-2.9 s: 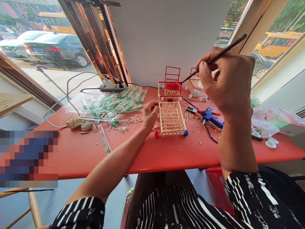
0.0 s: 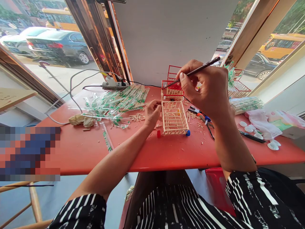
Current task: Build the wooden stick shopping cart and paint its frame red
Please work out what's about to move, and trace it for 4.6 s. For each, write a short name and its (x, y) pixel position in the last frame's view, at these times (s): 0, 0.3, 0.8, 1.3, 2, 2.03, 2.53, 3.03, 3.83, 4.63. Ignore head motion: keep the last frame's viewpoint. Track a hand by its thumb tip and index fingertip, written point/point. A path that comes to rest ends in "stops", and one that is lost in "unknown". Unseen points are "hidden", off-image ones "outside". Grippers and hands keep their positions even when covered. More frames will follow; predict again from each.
thin dark paintbrush: (192, 73) (189, 76) (197, 68) (195, 69) (197, 67) (198, 67) (202, 64) (196, 67) (198, 65) (206, 59)
right hand: (176, 77)/(180, 84) (176, 79)/(180, 86) (185, 70)/(181, 80) (183, 69)/(181, 80) (183, 66)/(182, 78) (182, 66)/(182, 79) (186, 62)/(183, 73) (182, 64)/(183, 77) (182, 63)/(182, 76) (189, 56)/(186, 69)

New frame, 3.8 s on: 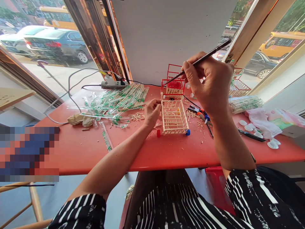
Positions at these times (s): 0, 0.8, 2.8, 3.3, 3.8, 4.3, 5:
thin dark paintbrush: (197, 63) (206, 56) (194, 66) (192, 67) (193, 67) (220, 61) (221, 77)
right hand: (182, 60)/(182, 74) (188, 53)/(185, 67) (180, 67)/(179, 79) (180, 66)/(180, 78) (180, 67)/(181, 78) (206, 64)/(200, 75) (213, 78)/(206, 83)

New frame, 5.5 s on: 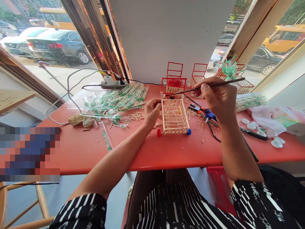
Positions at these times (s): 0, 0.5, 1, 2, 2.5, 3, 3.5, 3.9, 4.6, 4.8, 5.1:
thin dark paintbrush: (205, 87) (201, 91) (200, 92) (211, 86) (201, 68) (187, 76) (187, 76) (187, 77) (206, 66) (219, 63) (211, 88)
right hand: (201, 85)/(193, 91) (197, 88)/(188, 93) (196, 91)/(188, 93) (203, 84)/(196, 86) (200, 63)/(197, 68) (187, 74)/(184, 78) (187, 75)/(184, 76) (187, 76)/(185, 76) (208, 65)/(204, 65) (225, 63)/(219, 62) (213, 87)/(206, 88)

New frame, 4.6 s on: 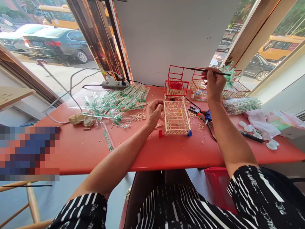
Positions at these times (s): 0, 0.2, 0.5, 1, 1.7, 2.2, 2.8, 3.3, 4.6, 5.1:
thin dark paintbrush: (206, 71) (219, 69) (212, 92) (200, 99) (199, 99) (201, 101) (195, 103) stops
right hand: (208, 70)/(204, 70) (225, 68)/(219, 68) (214, 90)/(207, 91) (202, 98)/(195, 99) (201, 99)/(193, 99) (201, 101)/(194, 100) (196, 103)/(189, 102) (194, 105)/(188, 105) (195, 106)/(190, 103) (195, 105)/(190, 102)

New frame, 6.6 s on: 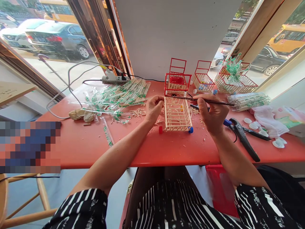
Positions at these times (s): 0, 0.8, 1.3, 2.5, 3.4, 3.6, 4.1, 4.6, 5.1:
thin dark paintbrush: (200, 100) (196, 101) (200, 95) (199, 96) (216, 92) (212, 94) (212, 93) (218, 95) (214, 97)
right hand: (200, 99)/(193, 99) (195, 101)/(189, 100) (200, 92)/(194, 95) (199, 93)/(193, 95) (214, 87)/(208, 93) (211, 88)/(204, 93) (213, 88)/(206, 93) (215, 91)/(205, 94) (211, 95)/(203, 97)

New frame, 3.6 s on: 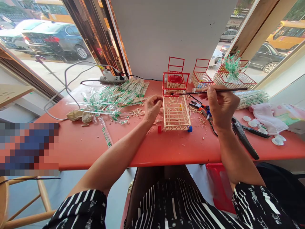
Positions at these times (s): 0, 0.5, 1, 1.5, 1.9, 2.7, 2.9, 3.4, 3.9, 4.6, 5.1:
thin dark paintbrush: (210, 92) (210, 91) (216, 93) (212, 95) (213, 95) (220, 97) (217, 96) (220, 96) (227, 94) (231, 92) (231, 91)
right hand: (209, 86)/(202, 91) (210, 86)/(204, 91) (212, 89)/(203, 93) (209, 93)/(201, 95) (210, 93)/(202, 95) (213, 95)/(205, 95) (211, 94)/(204, 95) (214, 95)/(207, 95) (221, 92)/(212, 93) (225, 90)/(216, 91) (225, 89)/(216, 91)

